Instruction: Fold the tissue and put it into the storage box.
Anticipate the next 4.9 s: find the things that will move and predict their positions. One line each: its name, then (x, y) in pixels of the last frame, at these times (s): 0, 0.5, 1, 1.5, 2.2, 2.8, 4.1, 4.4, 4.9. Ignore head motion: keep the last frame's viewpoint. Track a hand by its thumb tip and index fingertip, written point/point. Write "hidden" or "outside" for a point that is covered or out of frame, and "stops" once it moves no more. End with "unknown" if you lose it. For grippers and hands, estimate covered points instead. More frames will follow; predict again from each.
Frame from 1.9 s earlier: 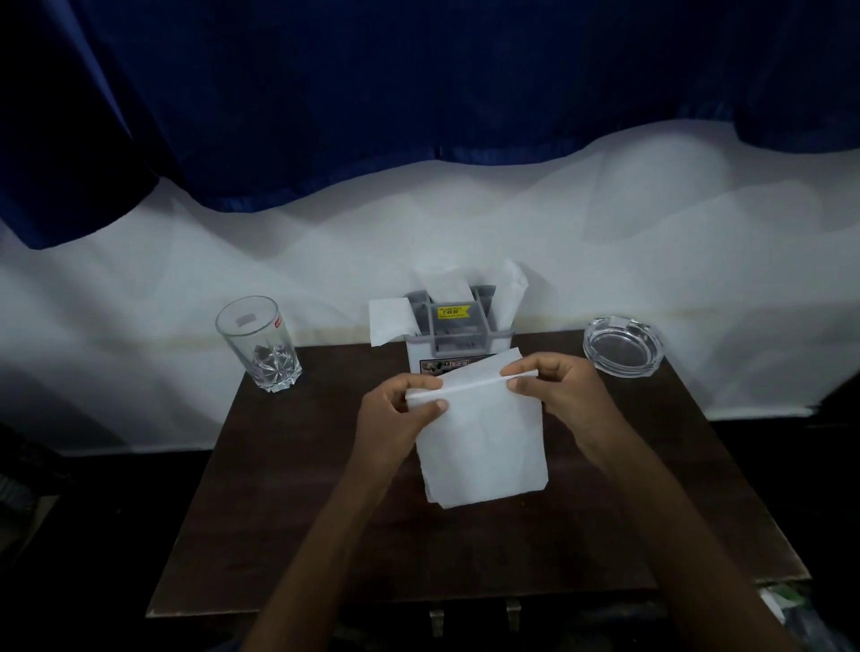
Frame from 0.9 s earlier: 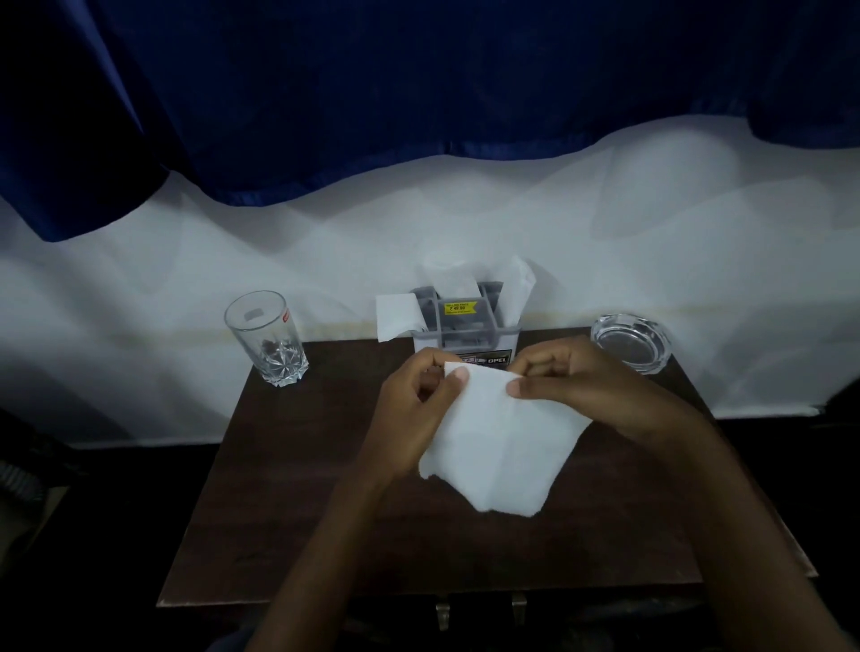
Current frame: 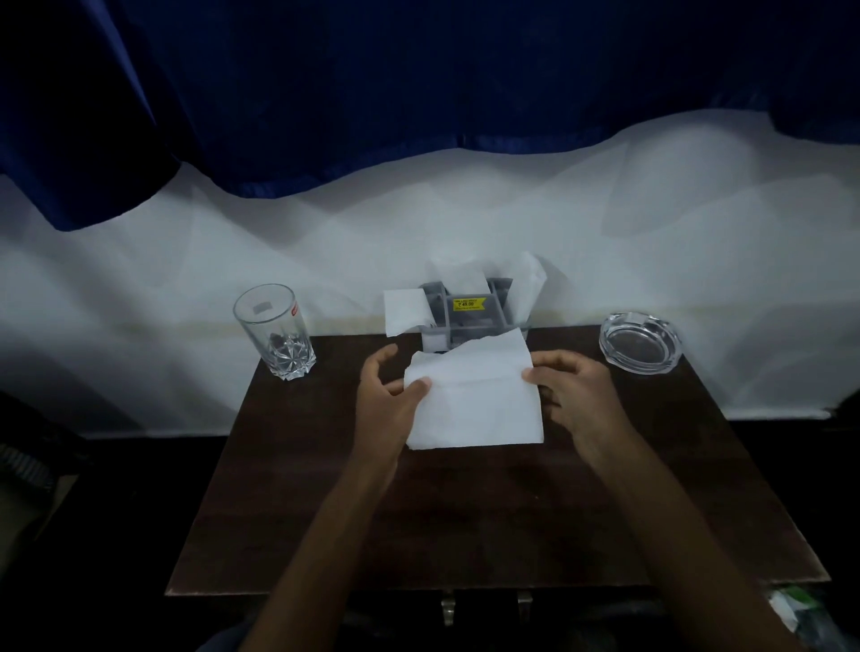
white paper tissue: (474, 395) (477, 399) (477, 397) (484, 394) (467, 367) (489, 278) (478, 301) (482, 296) (474, 305)
left hand: (426, 377)/(399, 344) (429, 390)/(429, 372) (442, 394)/(441, 386) (441, 370)/(440, 367) (424, 367)/(417, 348) (401, 359)/(407, 347) (410, 367)/(420, 356) (413, 368)/(423, 358) (417, 369)/(429, 359)
right hand: (522, 378)/(523, 365) (527, 388)/(517, 358) (532, 378)/(523, 371) (530, 363)/(525, 350) (515, 375)/(520, 365) (527, 238)/(509, 232) (490, 257)/(472, 262) (501, 243)/(480, 253) (494, 265)/(473, 264)

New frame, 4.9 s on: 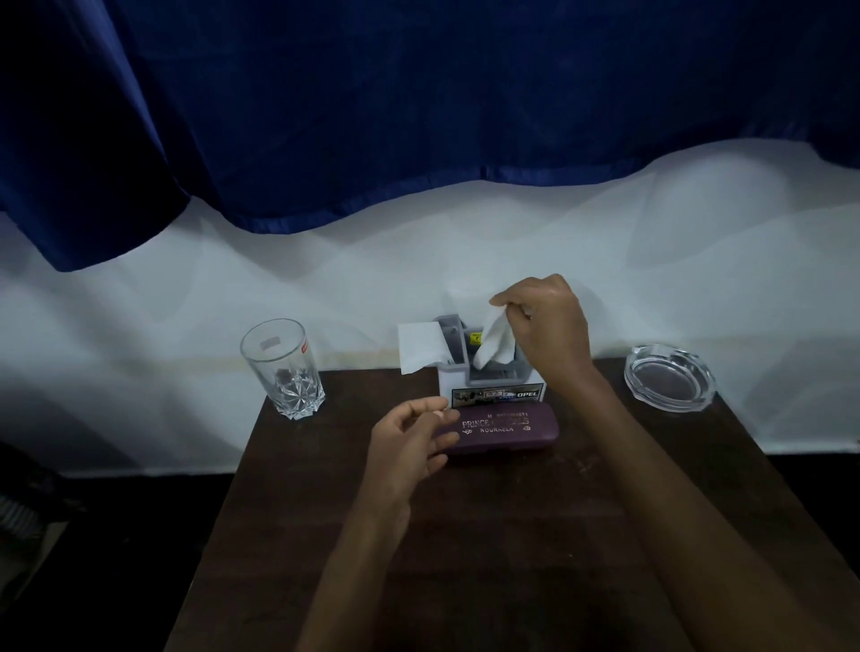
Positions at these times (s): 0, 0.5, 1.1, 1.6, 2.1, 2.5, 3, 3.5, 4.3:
white paper tissue: (496, 340) (493, 330) (478, 321) (481, 384) (509, 318) (500, 310) (510, 307) (493, 324) (504, 318)
left hand: (438, 411)/(451, 400) (444, 411)/(454, 400) (463, 385)/(439, 362) (443, 370)/(447, 372) (426, 362)/(421, 338) (427, 385)/(435, 358) (430, 389)/(443, 367) (436, 390)/(450, 367) (480, 337)/(470, 332)
right hand: (516, 298)/(494, 297) (524, 289)/(505, 281) (513, 267)/(511, 258) (504, 338)/(477, 294) (528, 290)/(524, 284) (529, 296)/(525, 295) (549, 300)/(540, 288) (530, 316)/(523, 323) (536, 296)/(531, 303)

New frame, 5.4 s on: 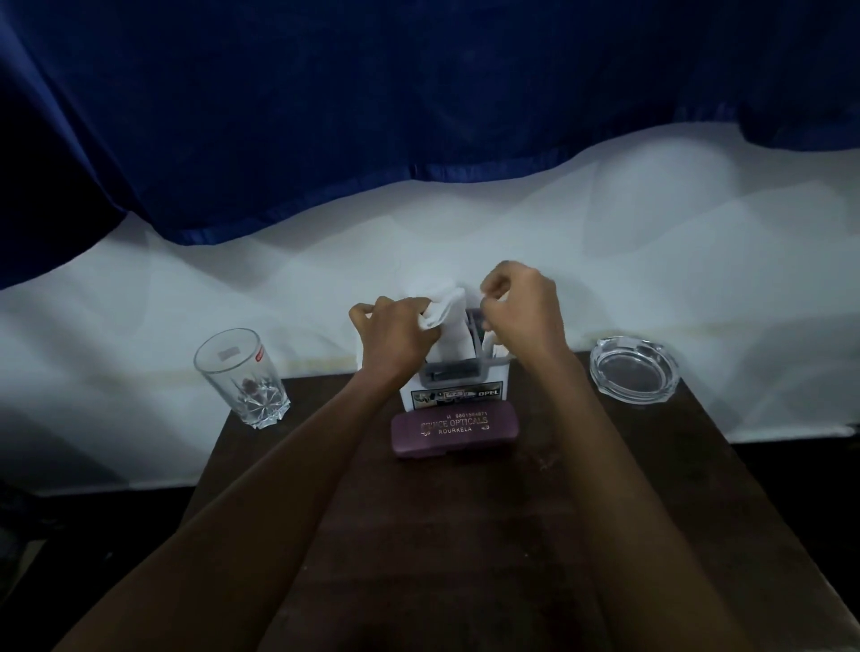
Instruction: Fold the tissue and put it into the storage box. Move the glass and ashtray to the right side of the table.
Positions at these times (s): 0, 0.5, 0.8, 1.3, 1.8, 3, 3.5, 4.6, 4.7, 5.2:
clear drinking glass: (243, 379) (243, 379) (243, 379) (243, 379) (243, 379) (243, 379) (243, 379) (263, 354) (295, 343) (544, 338)
left hand: (433, 312)/(427, 312) (444, 318)/(436, 299) (442, 318)/(437, 316) (431, 314)/(428, 286) (361, 384)/(361, 380) (361, 380)/(341, 342) (289, 393)/(193, 391) (311, 369)/(253, 372) (345, 364)/(278, 358) (519, 410)/(469, 335)
right hand: (494, 298)/(482, 291) (435, 386)/(440, 362) (446, 381)/(437, 364) (542, 283)/(533, 278) (499, 303)/(510, 332) (514, 341)/(539, 335) (469, 402)/(460, 395) (455, 381)/(448, 374) (408, 384)/(420, 356) (500, 369)/(548, 330)

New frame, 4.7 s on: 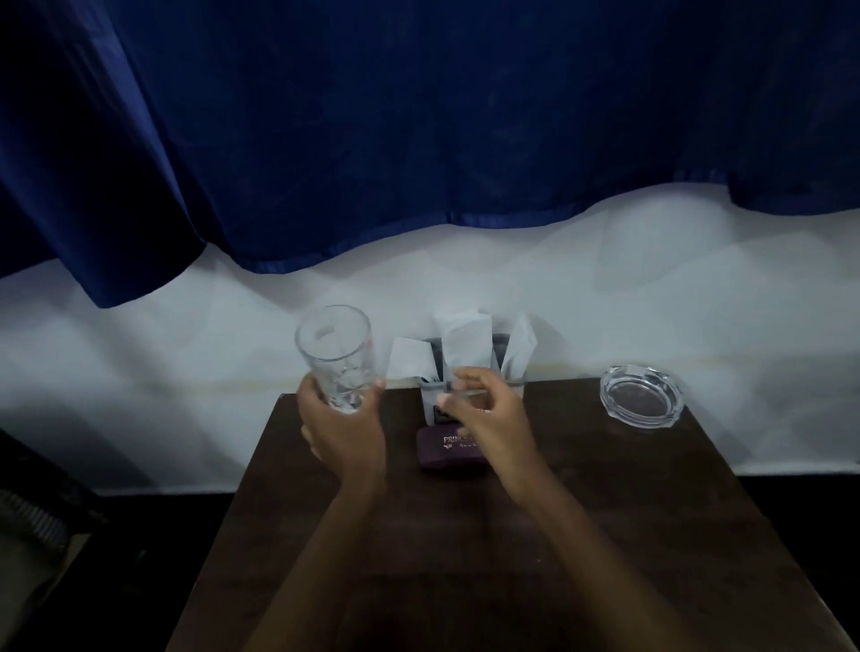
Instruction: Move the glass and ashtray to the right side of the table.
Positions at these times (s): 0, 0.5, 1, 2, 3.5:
clear drinking glass: (339, 359) (558, 362) (666, 366) (651, 369) (651, 369)
round glass ashtray: (641, 395) (641, 395) (641, 395) (640, 399) (562, 398)
left hand: (382, 378)/(324, 371) (535, 425)/(492, 357) (534, 424)/(552, 414) (399, 373)/(364, 348) (437, 439)/(429, 424)
right hand: (438, 398)/(448, 374) (519, 387)/(562, 355) (625, 375)/(669, 366) (680, 402)/(705, 393) (586, 404)/(579, 410)

